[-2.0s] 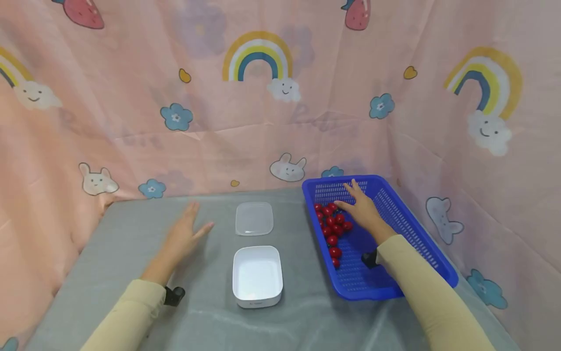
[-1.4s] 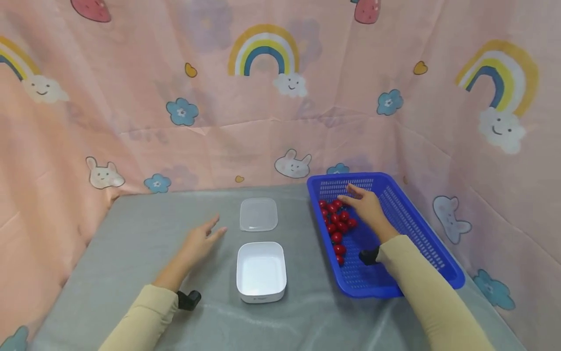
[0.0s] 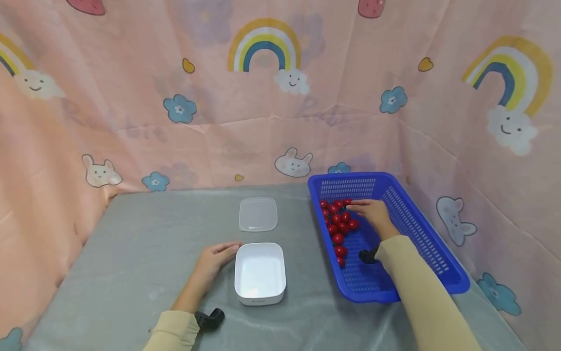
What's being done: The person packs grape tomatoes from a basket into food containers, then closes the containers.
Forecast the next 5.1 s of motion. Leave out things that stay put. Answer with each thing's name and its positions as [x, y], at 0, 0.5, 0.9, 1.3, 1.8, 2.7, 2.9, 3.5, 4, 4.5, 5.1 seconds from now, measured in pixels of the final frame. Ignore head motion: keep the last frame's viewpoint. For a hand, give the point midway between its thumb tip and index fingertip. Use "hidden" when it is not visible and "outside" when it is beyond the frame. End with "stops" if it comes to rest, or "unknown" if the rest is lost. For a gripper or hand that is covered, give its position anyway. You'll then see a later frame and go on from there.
red grape tomato: [345, 216] [345, 216] [345, 216] [344, 217] [344, 216] [340, 189] [331, 191] [307, 200] [287, 215] [268, 229] [250, 254]
right hand: [357, 205] [356, 207] [353, 211] [351, 213] [350, 212] [349, 182] [340, 183] [316, 193] [298, 207] [279, 221] [258, 246]

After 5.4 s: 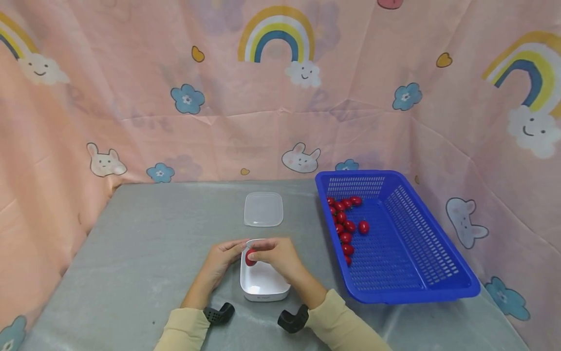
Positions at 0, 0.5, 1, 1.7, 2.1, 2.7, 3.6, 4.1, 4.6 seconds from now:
right hand: [257, 250] [255, 257] [256, 260] [255, 258] [266, 231] [320, 200] [366, 191] unknown

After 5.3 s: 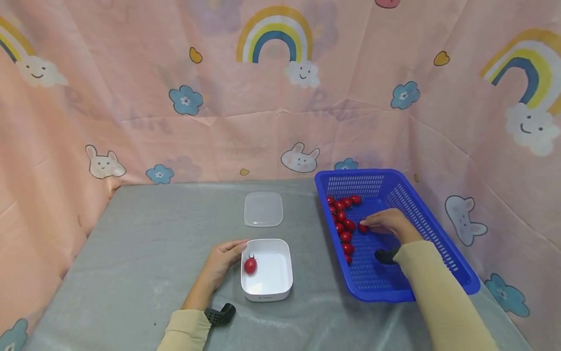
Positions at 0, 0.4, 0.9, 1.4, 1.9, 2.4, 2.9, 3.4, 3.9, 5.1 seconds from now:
red grape tomato: [363, 226] [363, 227] [362, 222] [357, 210] [347, 201] [335, 199] [316, 203] [298, 208] [276, 222] [259, 254]
right hand: [371, 221] [369, 224] [367, 219] [363, 206] [355, 196] [345, 195] [325, 198] [308, 203] [286, 217] [266, 250]

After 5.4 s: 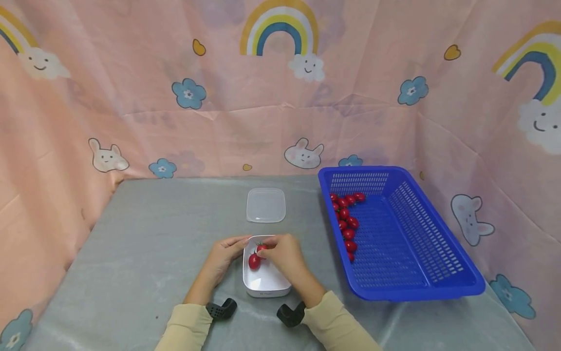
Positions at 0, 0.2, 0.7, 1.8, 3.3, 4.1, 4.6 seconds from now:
red grape tomato: [352, 223] [352, 223] [352, 223] [352, 223] [352, 223] [353, 221] [355, 206]
right hand: [268, 248] [268, 250] [270, 254] [320, 199] [361, 208] [357, 218] [360, 202]

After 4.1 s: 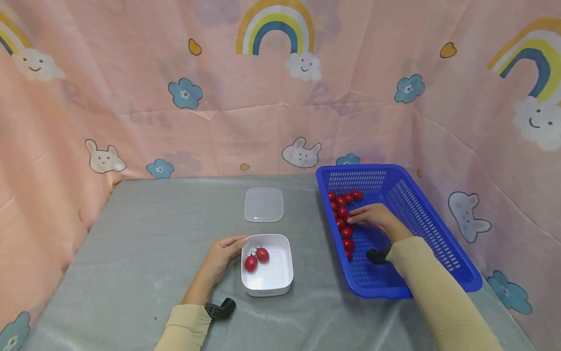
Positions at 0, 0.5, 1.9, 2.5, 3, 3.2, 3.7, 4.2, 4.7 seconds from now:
red grape tomato: [351, 219] [353, 204] [298, 207] [274, 223] [262, 236] [260, 240] [255, 243] [252, 245] [251, 247]
right hand: [355, 217] [357, 200] [308, 203] [283, 217] [270, 232] [267, 235] [262, 239] [259, 243] [257, 246]

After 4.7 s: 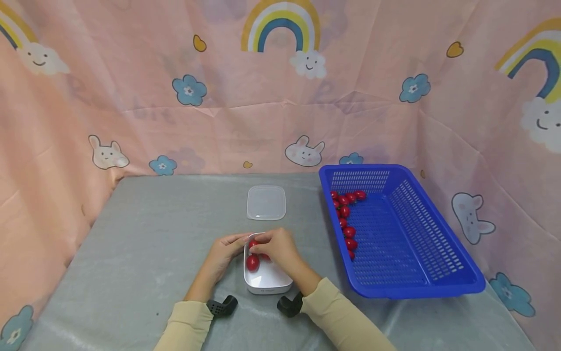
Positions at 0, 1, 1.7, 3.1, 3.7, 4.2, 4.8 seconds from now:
right hand: [260, 244] [285, 214] [335, 185] [371, 185] [368, 190] stops

